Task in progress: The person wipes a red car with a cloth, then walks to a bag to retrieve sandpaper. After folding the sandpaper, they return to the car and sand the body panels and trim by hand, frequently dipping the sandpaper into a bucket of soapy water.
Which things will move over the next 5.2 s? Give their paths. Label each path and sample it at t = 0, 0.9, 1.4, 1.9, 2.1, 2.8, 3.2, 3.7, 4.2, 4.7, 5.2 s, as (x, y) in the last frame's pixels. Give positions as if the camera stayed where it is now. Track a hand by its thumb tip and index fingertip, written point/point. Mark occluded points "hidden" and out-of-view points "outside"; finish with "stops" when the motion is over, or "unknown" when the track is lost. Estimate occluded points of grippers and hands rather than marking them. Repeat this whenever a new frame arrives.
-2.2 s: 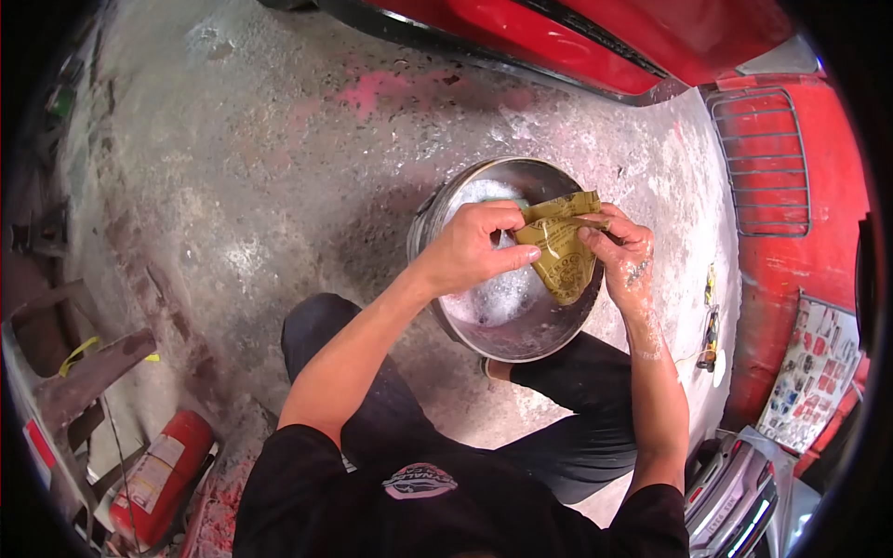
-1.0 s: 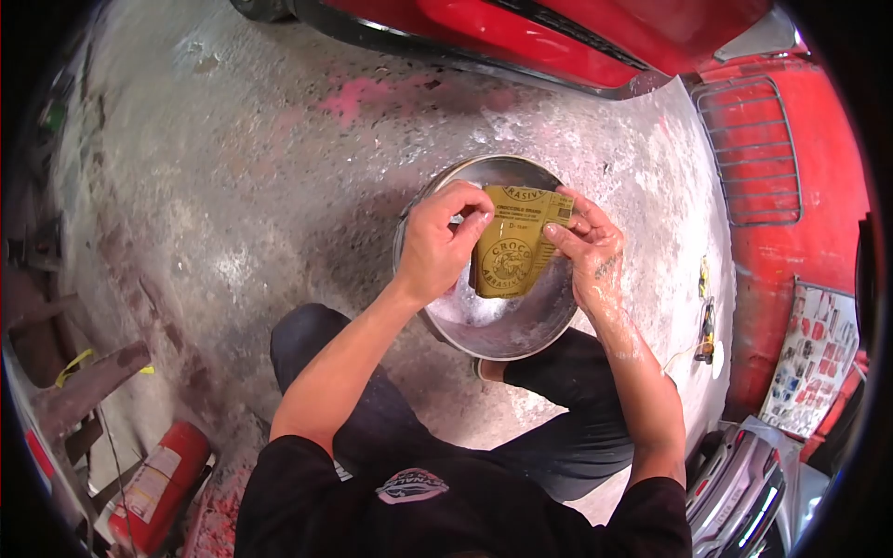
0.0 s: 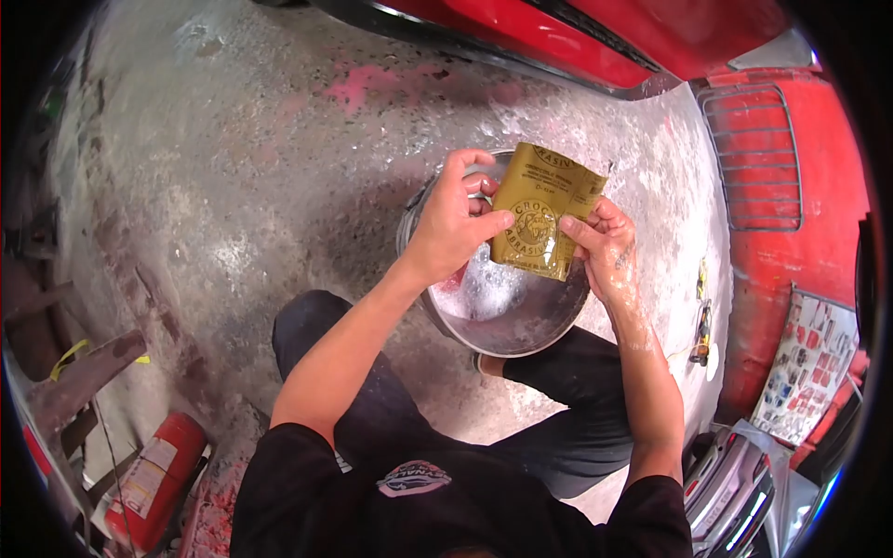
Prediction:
folded sandpaper sheet, dark grey with yellow printed backing: (546, 209) (554, 198) (479, 181) (444, 54) (441, 50) (433, 55) (343, 27) (334, 30) outside (293, 5) (325, 28)
left hand: (508, 210)/(501, 175) (510, 203)/(509, 184) (476, 185)/(467, 166) (452, 198)/(443, 166) (452, 199)/(444, 165) (463, 192)/(456, 155) (457, 190)/(451, 158) (442, 191)/(446, 166) (449, 194)/(449, 158) stops
right hand: (565, 214)/(561, 200) (564, 203)/(556, 200) (513, 218)/(494, 167) (476, 76)/(449, 45) (477, 70)/(450, 41) (466, 71)/(441, 35) (386, 39)/(359, 9) (359, 35)/(346, 5) (292, 7)/outside (303, 14)/outside (353, 30)/(331, 3)

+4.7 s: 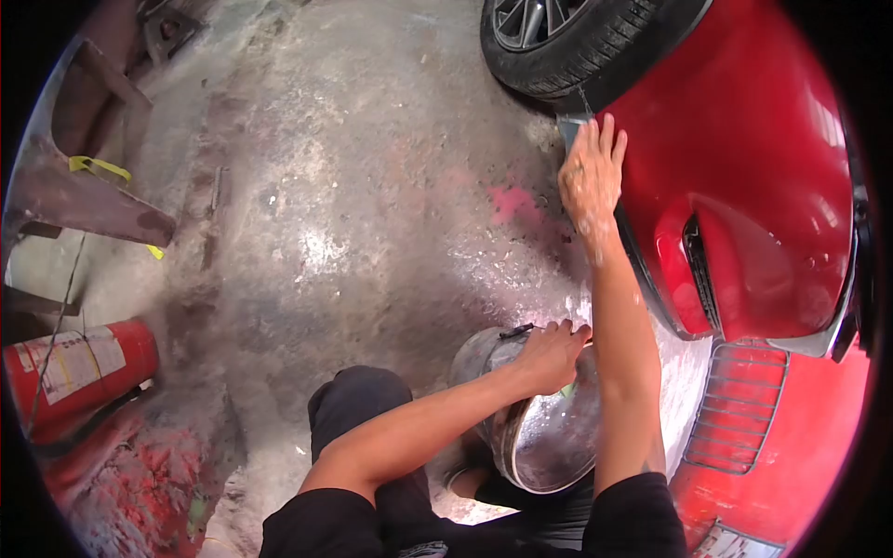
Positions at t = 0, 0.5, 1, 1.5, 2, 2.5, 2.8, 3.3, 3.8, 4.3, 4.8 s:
folded sandpaper sheet, dark grey with yellow printed backing: (571, 131) (582, 177) (602, 217) (644, 308) (650, 323) (648, 318) (662, 334) (669, 342) (655, 318) (646, 308) (612, 254)
right hand: (572, 147)/(585, 121) (597, 198)/(602, 165) (614, 243)/(620, 208) (649, 322)/(657, 294) (651, 331)/(660, 312) (651, 324)/(656, 307) (664, 342)/(670, 327) (672, 353)/(679, 335) (654, 331)/(664, 308) (648, 323)/(656, 297) (620, 263)/(627, 233)

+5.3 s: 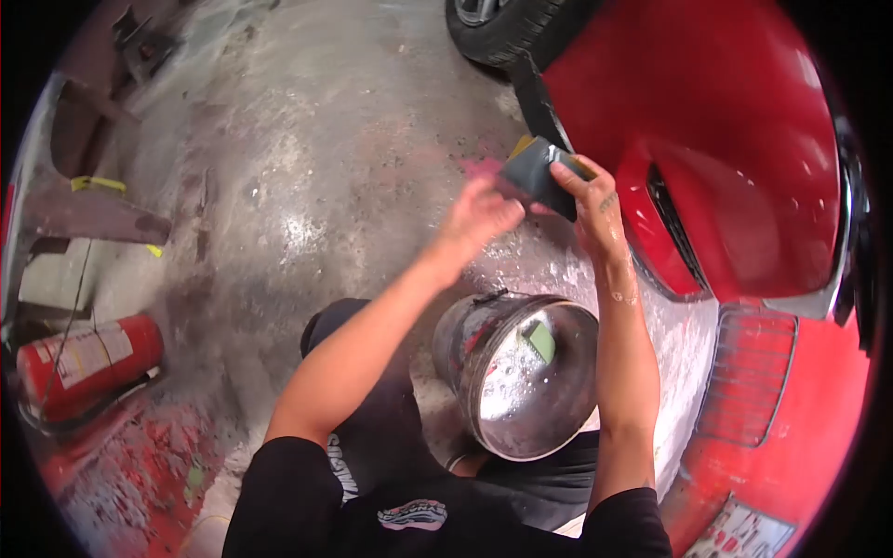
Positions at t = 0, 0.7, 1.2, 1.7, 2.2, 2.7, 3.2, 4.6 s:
folded sandpaper sheet, dark grey with yellow printed backing: (541, 174) (531, 96) (535, 107) (520, 73) hidden hidden hidden (530, 101)
left hand: (519, 203)/(506, 183) (554, 114)/(527, 94) (563, 130)/(538, 106) (537, 88)/(522, 70) (527, 73)/(516, 61) (501, 80)/(515, 84) (512, 118)/(531, 118) (557, 127)/(536, 97)
right hand: (549, 163)/(543, 159) (570, 268)/(564, 276) (570, 275)/(559, 280) stops

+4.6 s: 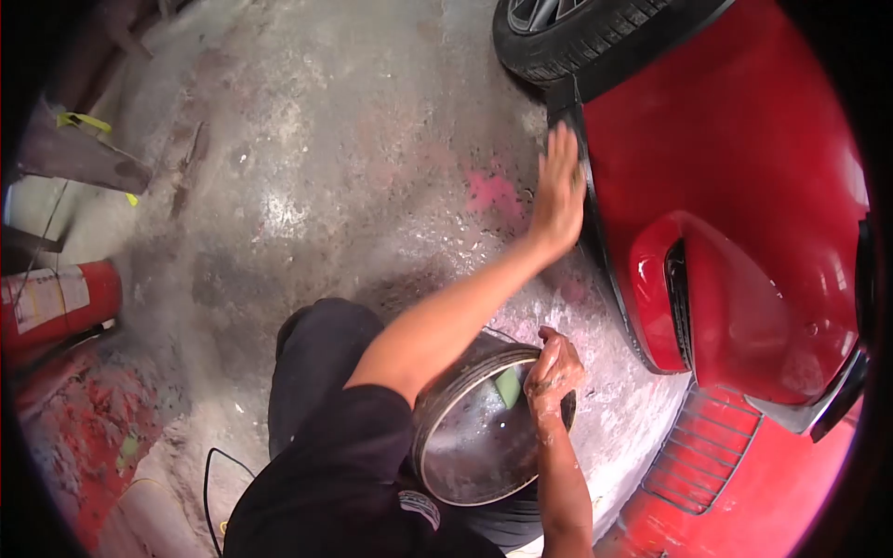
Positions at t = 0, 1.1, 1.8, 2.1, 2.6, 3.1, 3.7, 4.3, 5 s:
folded sandpaper sheet, dark grey with yellow printed backing: (564, 131) (570, 149) (567, 172) (565, 182) (563, 196) (575, 225) (581, 343) (644, 373) (641, 365)
left hand: (586, 168)/(571, 128) (589, 174)/(567, 138) (560, 88)/(549, 75) (562, 182)/(562, 179) (570, 187)/(555, 179) (591, 225)/(567, 203) (586, 363)/(583, 332) (619, 381)/(637, 387) (622, 358)/(633, 360)
right hand: (557, 335)/(544, 330) (554, 336)/(542, 331) (556, 333)/(541, 329) (554, 336)/(539, 331) (555, 337)/(545, 330) (555, 336)/(551, 342) (593, 349)/(596, 341) (553, 398)/(565, 372) (556, 447)/(557, 442)

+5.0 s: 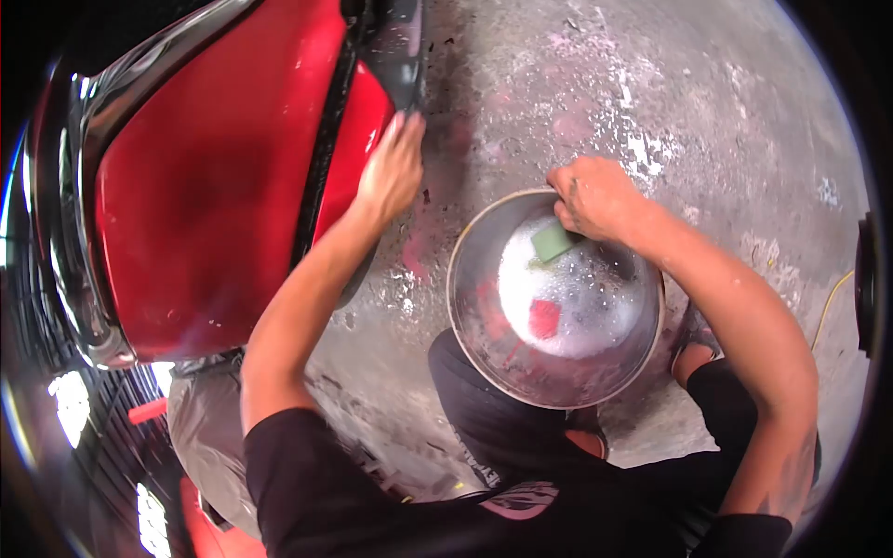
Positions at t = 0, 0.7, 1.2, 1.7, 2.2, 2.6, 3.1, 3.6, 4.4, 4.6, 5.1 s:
folded sandpaper sheet, dark grey with yellow printed backing: (410, 114) hidden hidden hidden (384, 209) (393, 184) (390, 205) (426, 140) (418, 46) (427, 76) (409, 15)
left hand: (413, 165)/(412, 132) (378, 266)/(380, 240) (396, 235)/(390, 216) (356, 304)/(351, 289) (384, 241)/(394, 205) (391, 223)/(398, 187) (393, 244)/(393, 209) (428, 151)/(420, 115) (416, 53)/(386, 30) (439, 85)/(409, 61) (427, 22)/(398, 14)
right hand: (567, 201)/(569, 188) (552, 194)/(556, 184) (560, 199)/(557, 187) (566, 196)/(569, 191) (547, 195)/(549, 175) (545, 192)/(548, 174) (543, 197)/(545, 178) (545, 196)/(553, 184) (550, 195)/(546, 172) (551, 194)/(546, 169) (548, 193)/(541, 165)

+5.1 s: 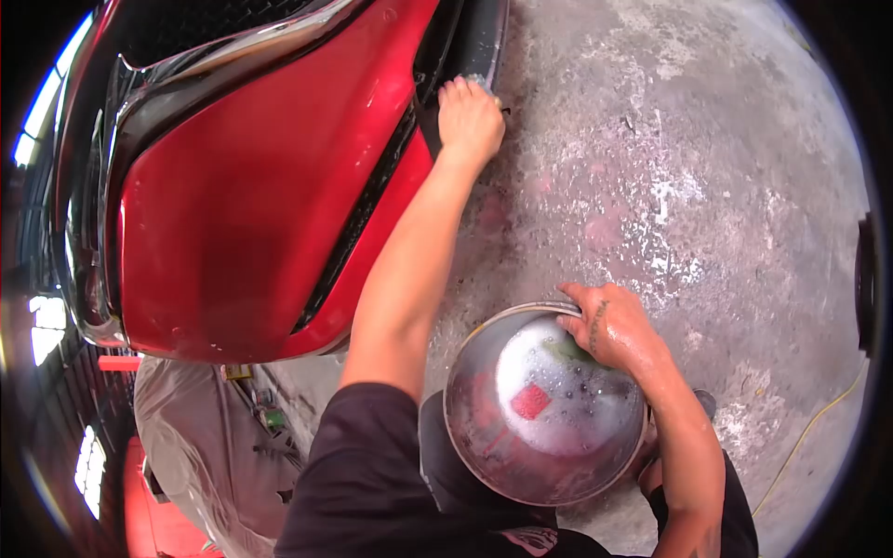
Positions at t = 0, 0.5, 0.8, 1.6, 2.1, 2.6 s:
folded sandpaper sheet, dark grey with yellow printed backing: (480, 88) (481, 150) (491, 114) hidden hidden hidden
left hand: (496, 101)/(469, 83) (490, 169)/(468, 134) (491, 131)/(480, 101) (379, 334)/(395, 309) (391, 325)/(394, 302) (363, 353)/(370, 332)

